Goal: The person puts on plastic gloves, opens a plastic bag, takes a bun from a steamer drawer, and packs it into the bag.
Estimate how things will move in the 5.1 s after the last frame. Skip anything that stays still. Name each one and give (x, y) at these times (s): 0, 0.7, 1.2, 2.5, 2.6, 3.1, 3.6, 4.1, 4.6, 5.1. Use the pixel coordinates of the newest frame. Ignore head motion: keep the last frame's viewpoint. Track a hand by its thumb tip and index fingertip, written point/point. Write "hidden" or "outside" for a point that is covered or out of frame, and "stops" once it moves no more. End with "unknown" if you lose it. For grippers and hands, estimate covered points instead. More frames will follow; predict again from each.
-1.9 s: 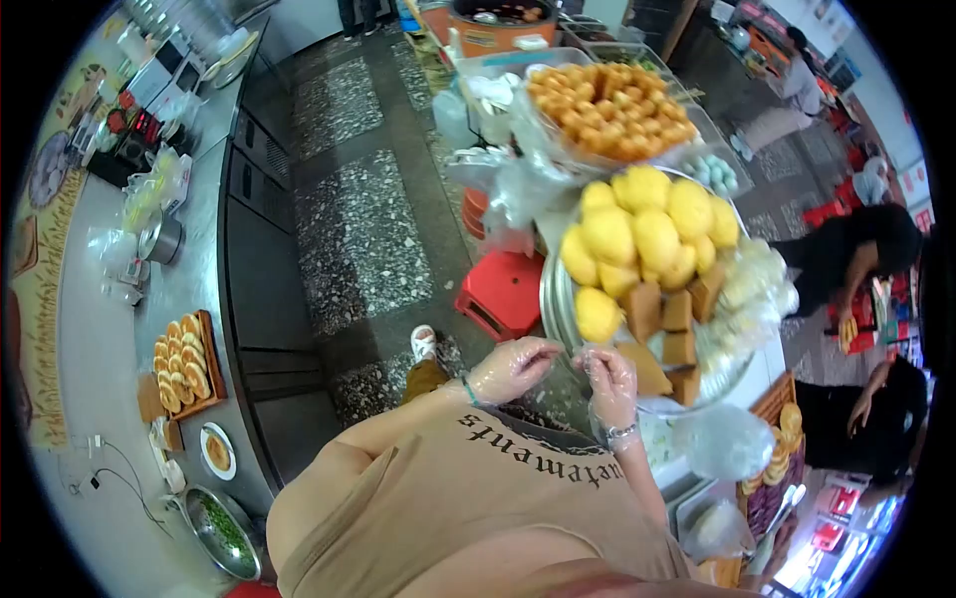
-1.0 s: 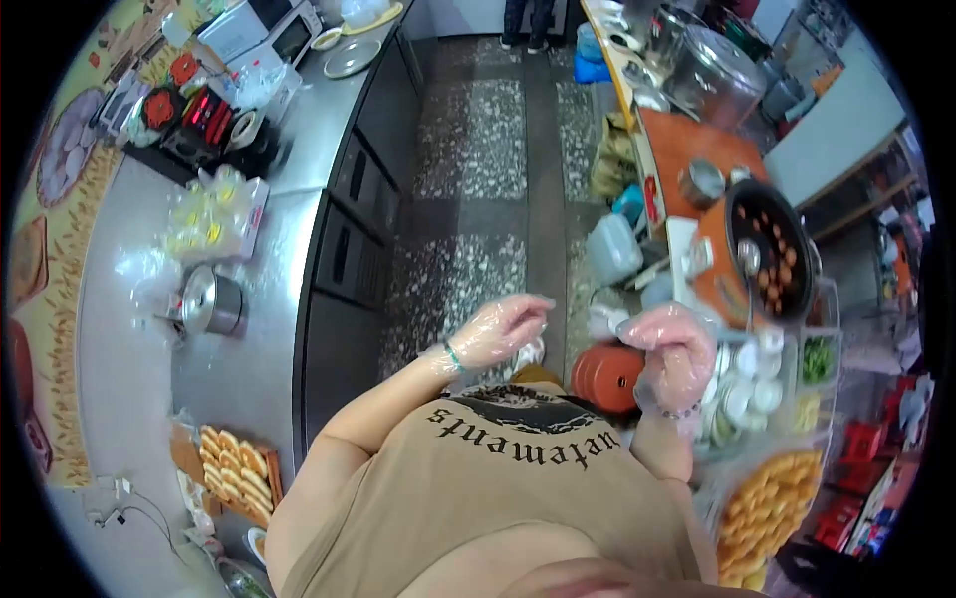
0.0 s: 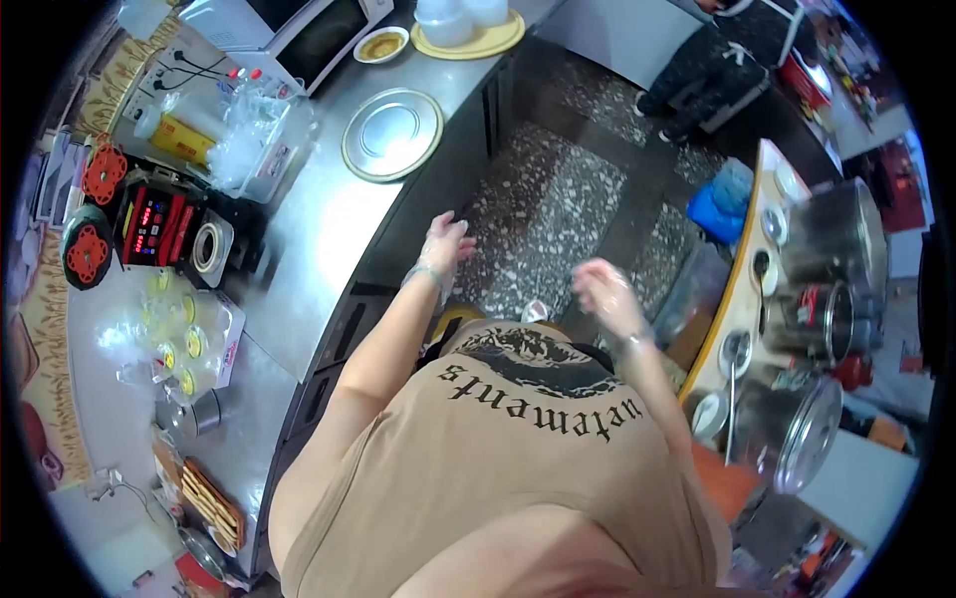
round steel pot lid: (393, 135) (393, 128) (564, 48) (841, 325) (843, 326) (846, 327) (842, 333) (842, 333) hidden hidden
left hand: (465, 223)/(453, 215) (344, 141)/(348, 154) (493, 32)/(501, 47) (841, 256)/(836, 259) (841, 261)/(836, 265) (852, 278)/(848, 283) (790, 379)/(783, 380) (676, 494)/(671, 490) (601, 538)/(598, 535) (562, 530)/(557, 524)
right hand: (583, 279)/(579, 279) (430, 106)/(441, 123) (611, 71)/(597, 65) (852, 320)/(847, 331) (854, 321)/(847, 330) (854, 315)/(852, 322) (735, 393)/(733, 394) (622, 513)/(619, 509) (574, 546)/(553, 559) (564, 556)/(558, 553)

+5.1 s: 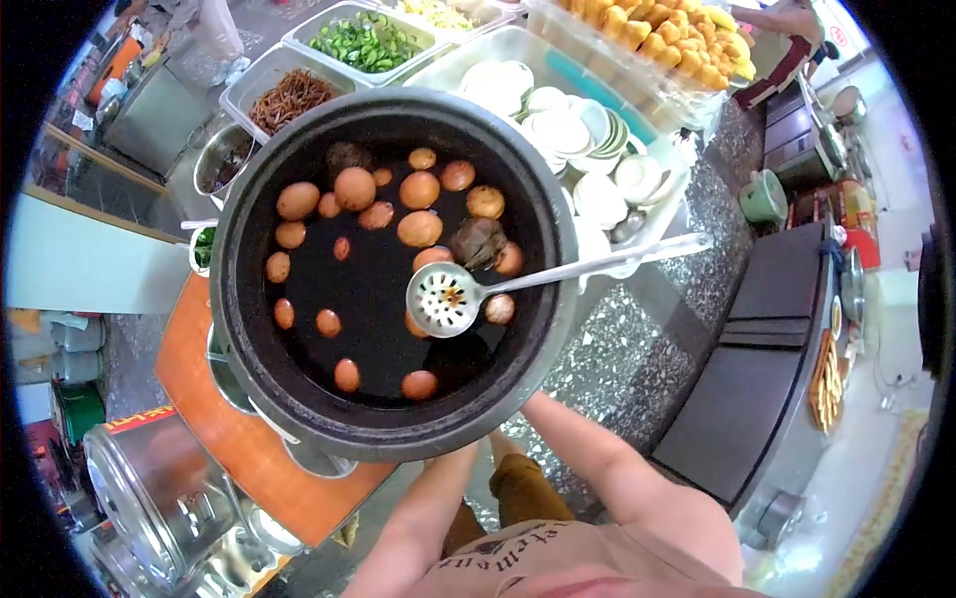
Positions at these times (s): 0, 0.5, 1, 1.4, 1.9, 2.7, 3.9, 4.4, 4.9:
thin translucent plastic bag: hidden (490, 384) (491, 388) (501, 375) (502, 383) (498, 388) (553, 394) (357, 485) (273, 513)
left hand: (471, 387)/(474, 383) (482, 370)/(472, 372) (498, 380)/(498, 380) (491, 373)/(501, 377) (507, 375)/(492, 371) (513, 381)/(502, 380) (514, 371)/(512, 376) (403, 549)/(417, 539) (165, 540)/(189, 564)
right hand: (478, 372)/(485, 356) (516, 365)/(514, 372) (510, 380)/(509, 379) (523, 364)/(520, 367) (530, 372)/(528, 378) (522, 379)/(525, 380) (591, 444)/(587, 432) (452, 567)/(446, 563) outside/(248, 572)

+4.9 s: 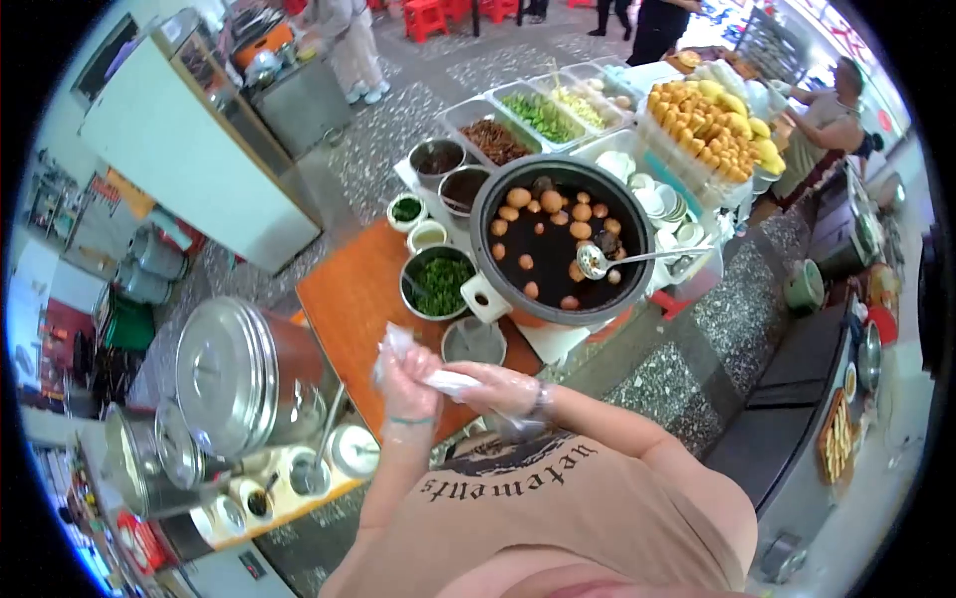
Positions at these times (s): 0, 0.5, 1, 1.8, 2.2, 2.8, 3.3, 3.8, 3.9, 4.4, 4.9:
thin translucent plastic bag: (436, 377) (477, 348) (505, 378) (531, 357) stops
left hand: (383, 337)/(400, 356) (440, 348)/(428, 339) (419, 392)/(417, 384) (458, 393)/(449, 394) (585, 401)/(576, 395) (641, 402)/(633, 392) (480, 477)/(505, 448) (505, 436)/(487, 380) (545, 443)/(533, 403) (607, 431)/(585, 435) (487, 393)/(530, 326)
right hand: (461, 397)/(444, 377) (501, 348)/(492, 336) (498, 373)/(503, 371) (576, 373)/(580, 347) (837, 395)/(826, 398) unknown

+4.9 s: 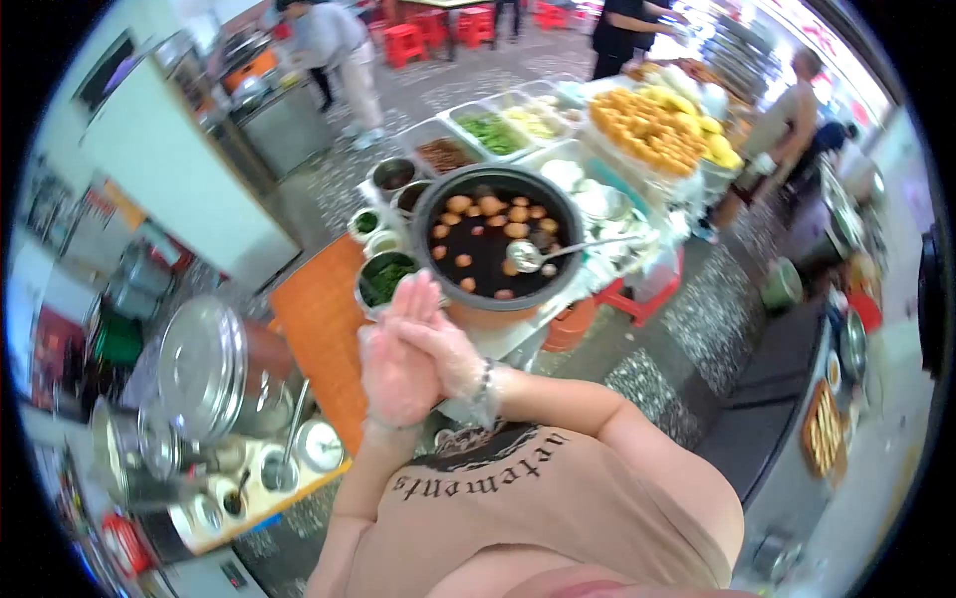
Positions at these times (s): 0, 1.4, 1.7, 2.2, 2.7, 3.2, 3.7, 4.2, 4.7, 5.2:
left hand: (366, 328)/(409, 280) (495, 434)/(492, 397) (502, 430)/(493, 396) (455, 407)/(463, 391) (451, 386)/(458, 363) (382, 317)/(365, 290) (331, 320)/(333, 293) (366, 345)/(395, 322) (432, 379)/(452, 373) (438, 376)/(447, 377)
right hand: (408, 320)/(400, 298) (444, 440)/(425, 430) (441, 439)/(417, 422) (435, 435)/(402, 384) (417, 430)/(373, 397) (389, 411)/(375, 370) (400, 424)/(401, 426) (416, 406)/(420, 414) (435, 358)/(428, 409) (429, 363)/(423, 385)

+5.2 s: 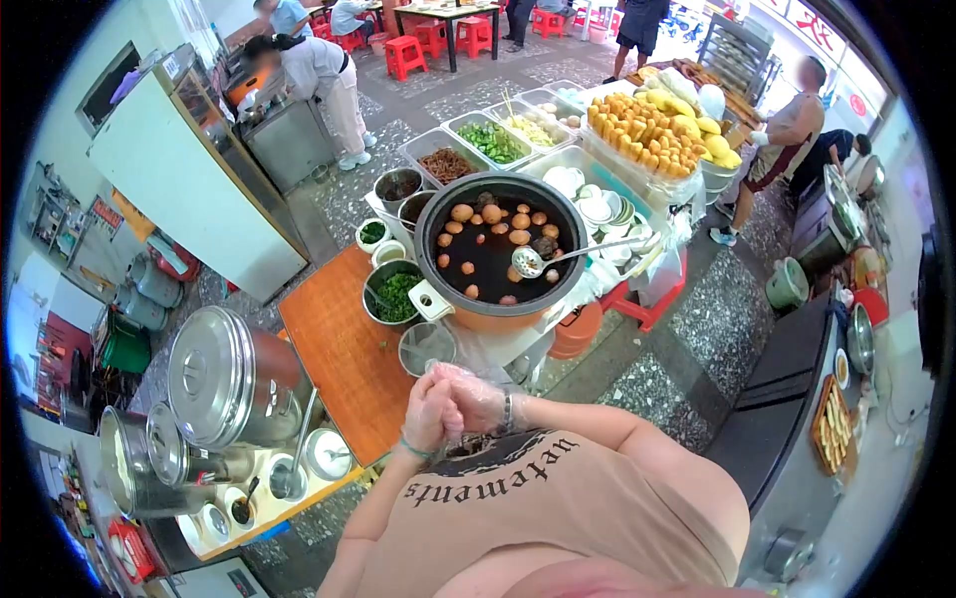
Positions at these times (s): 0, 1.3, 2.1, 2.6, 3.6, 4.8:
left hand: (442, 378)/(452, 379) (431, 383)/(454, 378) (431, 388)/(453, 383) (429, 386)/(454, 393) (380, 439)/(394, 434) (223, 533)/(228, 530)
right hand: (433, 366)/(428, 388) (431, 374)/(433, 404) (430, 374)/(424, 399) (431, 378)/(433, 417) (389, 425)/(406, 445) (238, 503)/(255, 512)

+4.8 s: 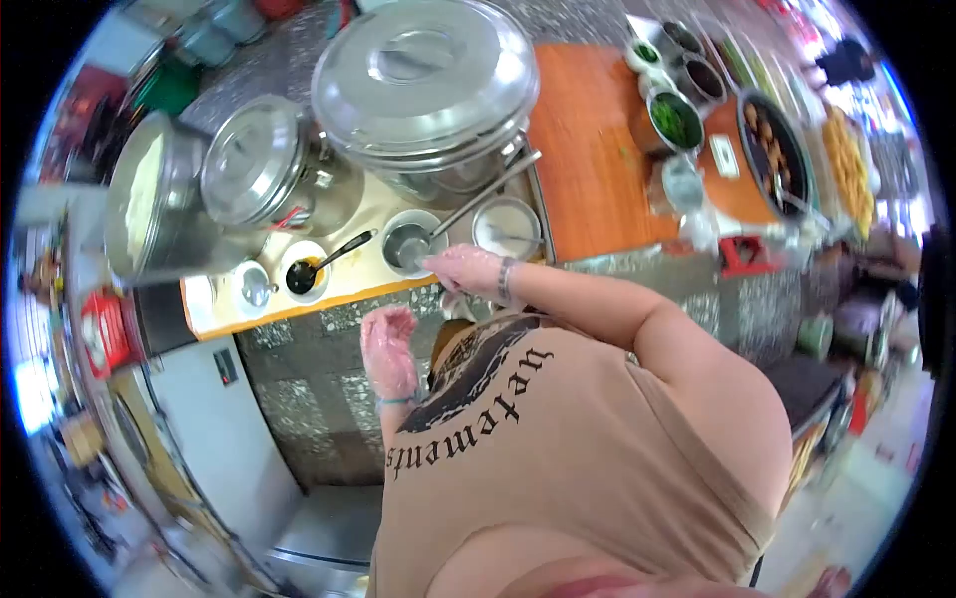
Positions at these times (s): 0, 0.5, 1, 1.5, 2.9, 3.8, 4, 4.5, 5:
left hand: (379, 319)/(389, 314) (489, 244)/(494, 248) (630, 164)/(622, 148) (646, 161)/(638, 156) (625, 208)/(616, 204) (695, 249)/(697, 247) (685, 249)/(688, 246) (724, 173)/(729, 189) (810, 290)/(808, 307)
right hand: (424, 268)/(449, 288) (642, 284)/(640, 298) (687, 273)/(681, 287) (680, 280)/(681, 294) (668, 191)/(664, 202) (693, 198)/(674, 214) (686, 198)/(670, 209) (724, 197)/(716, 221) (815, 312)/(802, 312)

